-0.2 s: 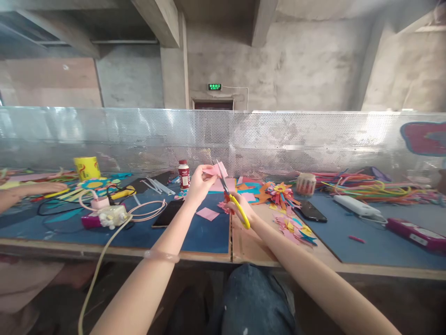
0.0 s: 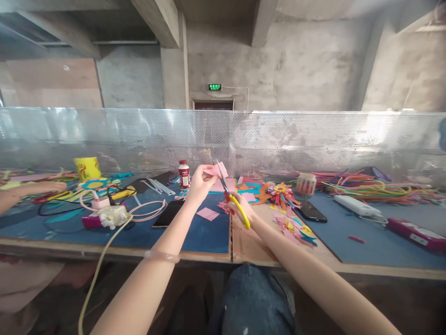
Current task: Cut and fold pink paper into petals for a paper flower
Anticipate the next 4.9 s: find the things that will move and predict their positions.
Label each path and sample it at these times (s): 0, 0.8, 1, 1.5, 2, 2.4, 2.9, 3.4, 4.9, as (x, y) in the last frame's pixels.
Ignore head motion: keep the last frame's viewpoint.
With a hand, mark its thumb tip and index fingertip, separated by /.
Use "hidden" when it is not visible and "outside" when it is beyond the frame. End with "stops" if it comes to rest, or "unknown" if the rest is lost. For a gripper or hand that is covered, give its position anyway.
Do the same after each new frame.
right hand: (227, 205)/(226, 201) (229, 206)/(227, 202) (229, 205)/(227, 201) (230, 205)/(228, 203) (230, 204)/(229, 205) (229, 204)/(231, 207) (229, 204)/(231, 207) (230, 202)/(232, 206) (227, 196)/(230, 204)

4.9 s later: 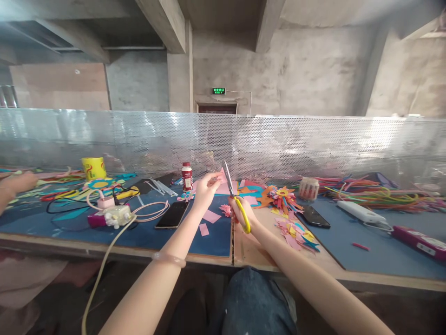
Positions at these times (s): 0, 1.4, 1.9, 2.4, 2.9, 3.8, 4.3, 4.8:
scissors with yellow and red handles: (236, 201) (236, 201) (236, 201) (240, 200) (245, 197) (251, 220) stops
small pink paper square: (221, 178) (224, 178) (224, 178) (225, 178) (213, 183) (228, 201) stops
left hand: (221, 180)/(223, 175) (225, 182)/(226, 175) (225, 181)/(226, 176) (225, 181)/(226, 176) (214, 186)/(214, 181) (229, 203)/(230, 196) (229, 204)/(230, 207) (226, 198)/(224, 206)
right hand: (230, 198)/(232, 207) (231, 200)/(233, 209) (232, 201)/(232, 210) (235, 199)/(236, 207) (244, 201)/(244, 203) (232, 199)/(231, 204) (232, 199)/(236, 204) (231, 199)/(230, 197)

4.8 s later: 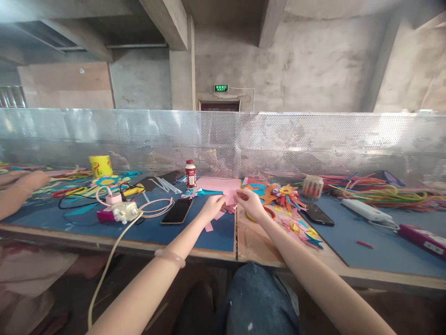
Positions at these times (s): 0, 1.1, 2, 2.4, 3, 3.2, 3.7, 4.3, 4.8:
left hand: (230, 195)/(228, 203) (235, 205)/(234, 198) (233, 204)/(231, 202) (233, 203)/(232, 202) (232, 202)/(231, 202) stops
right hand: (235, 196)/(233, 194) (232, 198)/(232, 198) (233, 198)/(232, 201) (233, 199)/(232, 200) (232, 199)/(232, 201) (231, 201)/(231, 202) (231, 203)/(232, 207) (230, 204)/(234, 211) (231, 205)/(234, 212)

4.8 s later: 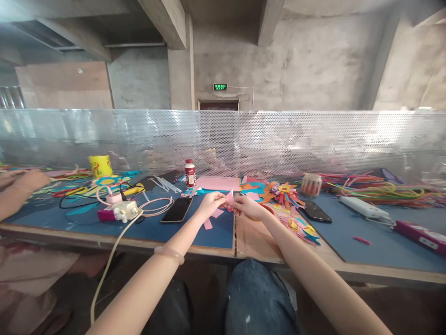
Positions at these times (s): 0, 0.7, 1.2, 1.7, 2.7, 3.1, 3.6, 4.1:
small pink paper square: (230, 197) (233, 200) (234, 203) (235, 205) (229, 196) stops
right hand: (229, 203)/(233, 210) (231, 201)/(233, 204) (232, 201)/(235, 203) (234, 196)/(238, 203) (230, 201)/(230, 195) stops

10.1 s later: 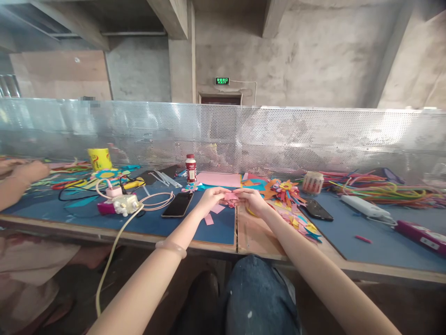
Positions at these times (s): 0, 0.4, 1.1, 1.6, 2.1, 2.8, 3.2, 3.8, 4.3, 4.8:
left hand: (227, 196)/(231, 193) (229, 196)/(231, 195) (230, 199)/(230, 197) (229, 200)/(230, 193) (230, 198)/(229, 198) (228, 194)/(225, 200) (229, 192)/(225, 200) (231, 197)/(228, 203) (230, 193)/(229, 199) (230, 193)/(225, 199)
right hand: (237, 195)/(234, 192) (237, 196)/(233, 194) (231, 198)/(233, 198) (229, 200)/(230, 201) (234, 197)/(234, 201) (234, 195)/(239, 201) (234, 194)/(238, 199) (234, 196)/(236, 199) (236, 191)/(236, 194) (231, 197)/(233, 193)

